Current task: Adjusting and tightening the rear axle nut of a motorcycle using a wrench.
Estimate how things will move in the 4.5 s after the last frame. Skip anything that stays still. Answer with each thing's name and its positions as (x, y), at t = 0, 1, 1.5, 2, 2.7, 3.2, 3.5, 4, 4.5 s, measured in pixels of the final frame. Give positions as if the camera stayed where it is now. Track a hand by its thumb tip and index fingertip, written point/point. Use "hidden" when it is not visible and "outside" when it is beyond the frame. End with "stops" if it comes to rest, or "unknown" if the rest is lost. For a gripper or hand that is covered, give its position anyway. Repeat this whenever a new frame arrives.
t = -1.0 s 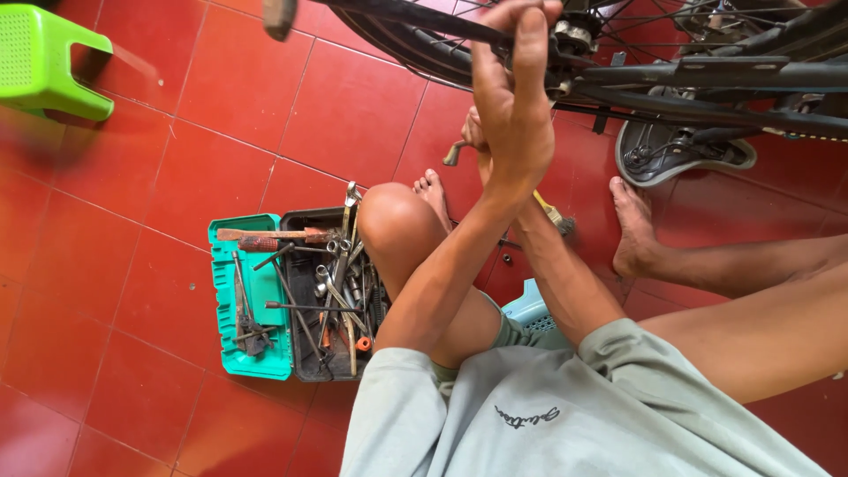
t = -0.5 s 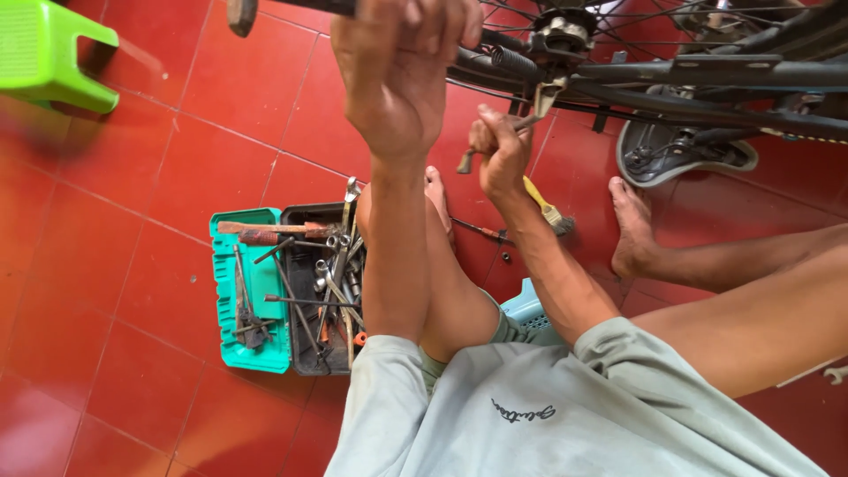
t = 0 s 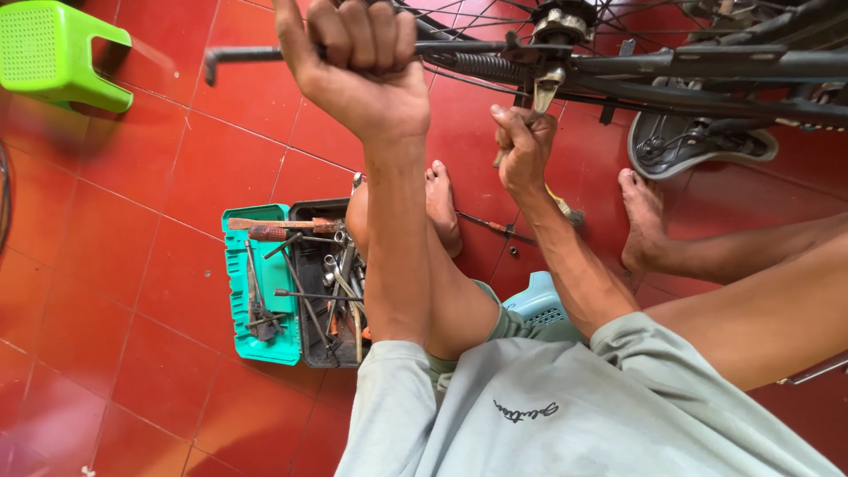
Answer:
metal offset ring wrench: (522, 126) (513, 124) (493, 120) (475, 112) (489, 114) (527, 116) (570, 148) (614, 159) (619, 140)
black kickstand with spring: (378, 50) (447, 60) (420, 39) (406, 31) (397, 17) (401, 20) (397, 17) (422, 16) (431, 18)
left hand: outside/(339, 69) (371, 42)/(386, 68) (324, 5)/(343, 34) (442, 10)/(436, 11) (472, 12)/outside (516, 24)/(475, 9) stops
right hand: (495, 109)/(515, 151) (484, 113)/(512, 141) (464, 109)/(489, 139) (458, 107)/(483, 125) (470, 102)/(495, 129) (501, 109)/(521, 133) (536, 123)/(555, 152) (586, 146)/(582, 146) (595, 128)/(594, 132)

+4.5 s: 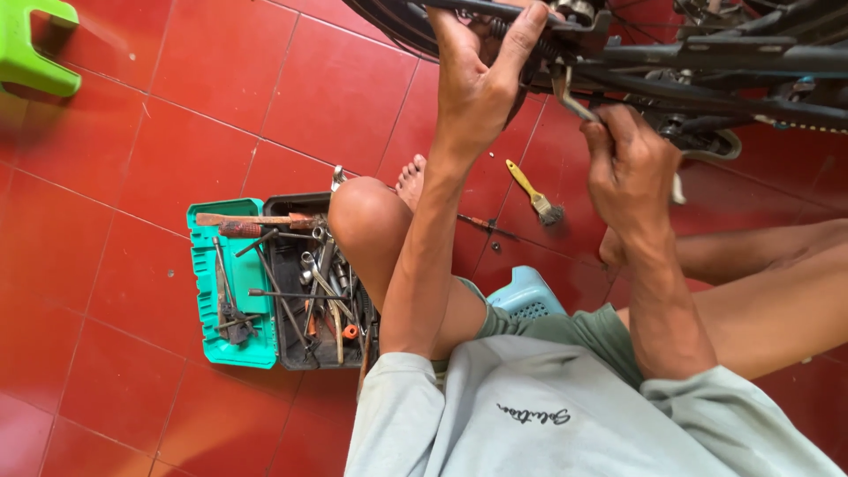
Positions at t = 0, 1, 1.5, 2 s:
metal offset ring wrench: (620, 136) (616, 129) (612, 127) (580, 137)
right hand: (597, 123)/(595, 128) (590, 114)/(591, 125) (585, 118)/(616, 151) (559, 123)/(582, 157)

